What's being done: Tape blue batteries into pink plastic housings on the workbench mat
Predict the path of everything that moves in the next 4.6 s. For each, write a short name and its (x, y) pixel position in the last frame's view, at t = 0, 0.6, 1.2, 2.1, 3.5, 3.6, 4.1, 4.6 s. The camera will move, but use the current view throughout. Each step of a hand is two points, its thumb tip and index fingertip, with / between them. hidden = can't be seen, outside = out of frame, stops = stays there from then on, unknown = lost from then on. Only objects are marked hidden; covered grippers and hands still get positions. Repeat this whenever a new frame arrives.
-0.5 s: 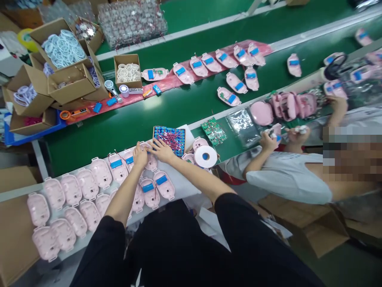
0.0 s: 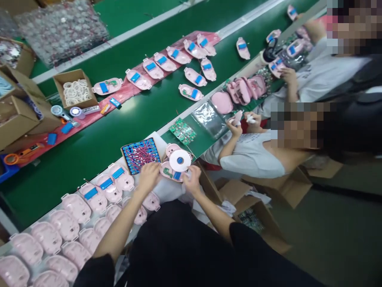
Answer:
white tape roll: (180, 160) (134, 199) outside outside outside outside outside outside
blue battery: hidden hidden (157, 163) outside (119, 219) (119, 218) (110, 233) (113, 227)
left hand: (157, 174)/(159, 166) (141, 211)/(138, 204) outside outside outside outside outside outside
right hand: (180, 175)/(180, 169) (164, 231)/(159, 228) (152, 169)/(155, 171) outside (123, 224)/(115, 221) (123, 223)/(115, 220) (110, 249)/(105, 235) unknown

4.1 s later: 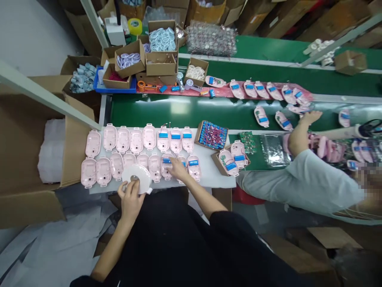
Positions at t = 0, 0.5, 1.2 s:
white tape roll: (135, 179) (155, 168) (175, 172)
left hand: (142, 189)/(142, 179) (162, 179)/(158, 171) (183, 184)/(179, 175)

